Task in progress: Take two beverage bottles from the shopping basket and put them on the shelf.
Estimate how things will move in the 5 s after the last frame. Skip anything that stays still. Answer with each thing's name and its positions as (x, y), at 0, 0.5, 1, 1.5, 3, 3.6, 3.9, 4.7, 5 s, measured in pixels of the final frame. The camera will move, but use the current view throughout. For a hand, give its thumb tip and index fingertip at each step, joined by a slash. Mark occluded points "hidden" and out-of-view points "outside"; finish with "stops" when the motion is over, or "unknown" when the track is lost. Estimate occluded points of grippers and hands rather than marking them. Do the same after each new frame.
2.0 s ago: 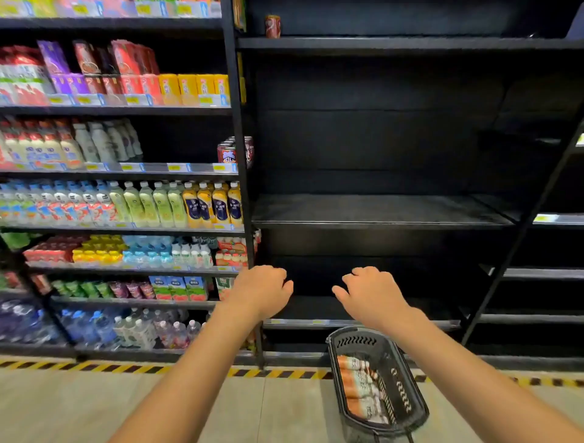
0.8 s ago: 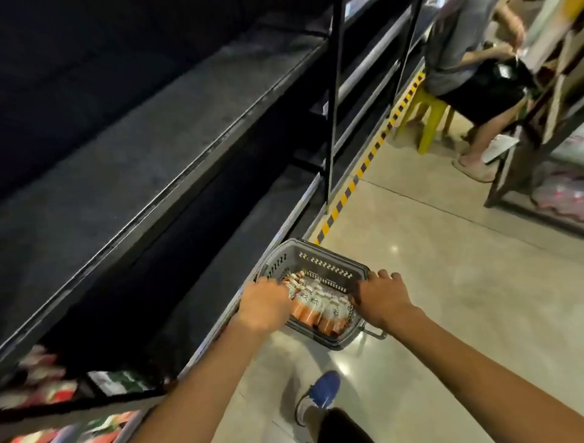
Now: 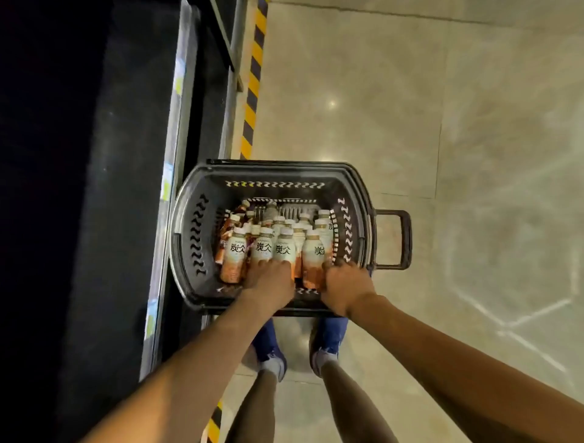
white and orange Tanbing coffee bottle: (285, 252) (292, 258) (283, 253) (75, 361) hidden hidden hidden hidden hidden
white and orange Tanbing coffee bottle: (313, 260) (315, 254) (330, 257) outside hidden hidden hidden hidden hidden
left hand: (291, 277)/(285, 270) (307, 252)/(290, 252) (300, 246)/(288, 242) (209, 295)/(157, 232) unknown
right hand: (322, 287)/(327, 270) (305, 249)/(321, 256) (317, 247)/(330, 251) (454, 240)/(494, 208) unknown

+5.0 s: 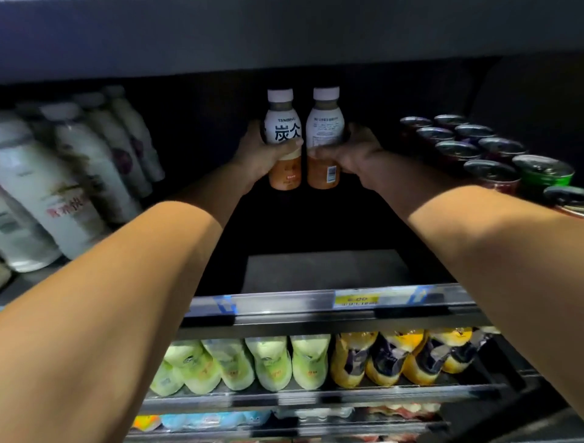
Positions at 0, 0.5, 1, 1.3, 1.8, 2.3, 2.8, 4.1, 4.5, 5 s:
white and orange Tanbing coffee bottle: (283, 140) (283, 131) (284, 132) (285, 140) (292, 124) stops
left hand: (303, 142)/(283, 131) (302, 131)/(274, 133) (295, 132)/(271, 131) (290, 121)/(272, 135) (384, 219)/(350, 239) outside outside outside outside outside
right hand: (306, 153)/(329, 135) (308, 143)/(337, 131) (307, 140)/(330, 131) (314, 151)/(330, 151) (449, 223)/(473, 240) outside outside outside outside outside

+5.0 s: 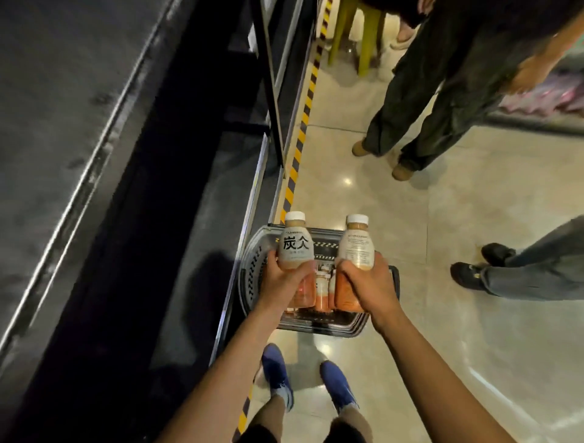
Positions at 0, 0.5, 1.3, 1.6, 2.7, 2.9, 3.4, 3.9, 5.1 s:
white and orange Tanbing coffee bottle: (297, 260) outside hidden hidden hidden hidden hidden hidden hidden
white and orange Tanbing coffee bottle: (354, 263) outside hidden hidden hidden hidden hidden hidden hidden
left hand: (315, 264)/(291, 248) outside/(160, 420) unknown
right hand: (337, 261)/(349, 255) (283, 357)/(300, 305) unknown

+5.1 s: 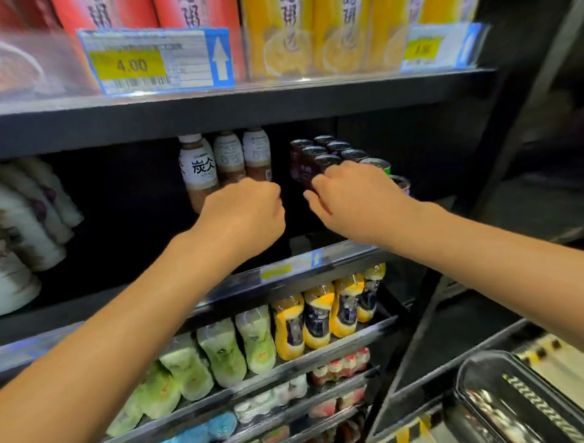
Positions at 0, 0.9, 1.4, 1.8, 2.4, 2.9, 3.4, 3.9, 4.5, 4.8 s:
brown Nescafe coffee bottle: hidden hidden (487, 429) (487, 429) (487, 429) (484, 422) (492, 432) (554, 407) outside outside
left hand: (276, 197)/(267, 205) outside outside (560, 388)/(551, 389) (508, 442)/(498, 420) (509, 440)/(486, 416) (511, 430)/(495, 427) (580, 402)/(566, 398) outside outside
right hand: (305, 190)/(324, 194) outside outside outside outside outside outside outside outside outside

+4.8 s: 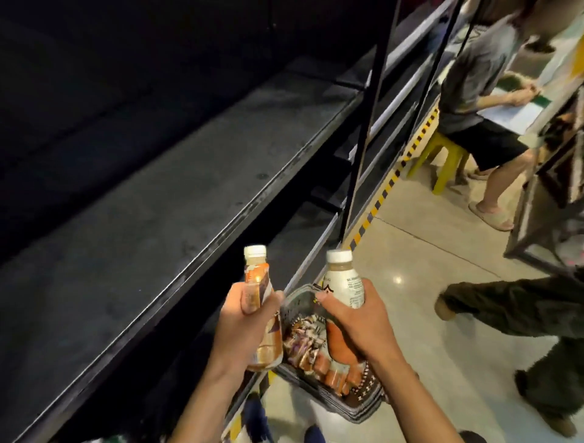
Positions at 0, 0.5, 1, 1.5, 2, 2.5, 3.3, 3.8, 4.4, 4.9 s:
brown Nescafe coffee bottle: (261, 307) outside hidden hidden hidden hidden hidden hidden hidden hidden
white and orange Tanbing coffee bottle: (344, 307) outside hidden hidden hidden hidden hidden hidden hidden hidden
left hand: (282, 295)/(272, 295) outside unknown
right hand: (318, 296)/(339, 286) outside/(77, 389) unknown

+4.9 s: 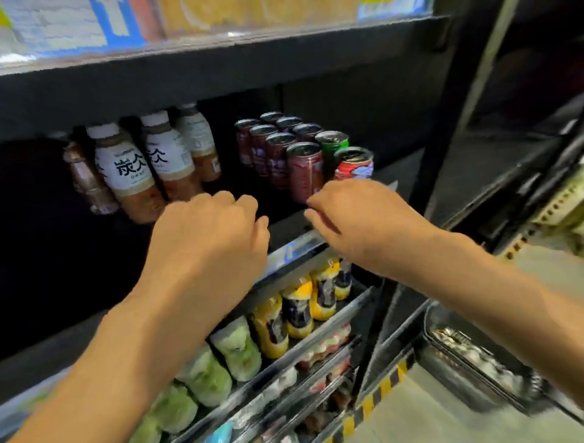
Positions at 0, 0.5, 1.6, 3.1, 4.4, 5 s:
brown Nescafe coffee bottle: hidden hidden (515, 314) (528, 289) (553, 212) outside
white and orange Tanbing coffee bottle: hidden hidden (539, 324) (572, 290) outside outside
left hand: (266, 206)/(248, 217) (571, 311)/(542, 303) (509, 321)/(501, 324) (553, 294)/(534, 292) outside/(552, 203) (479, 391)/(435, 401)
right hand: (302, 207)/(319, 219) (574, 326)/(580, 338) (552, 344)/(551, 346) (550, 293)/(551, 304) outside/(558, 180) (581, 386)/(467, 313)

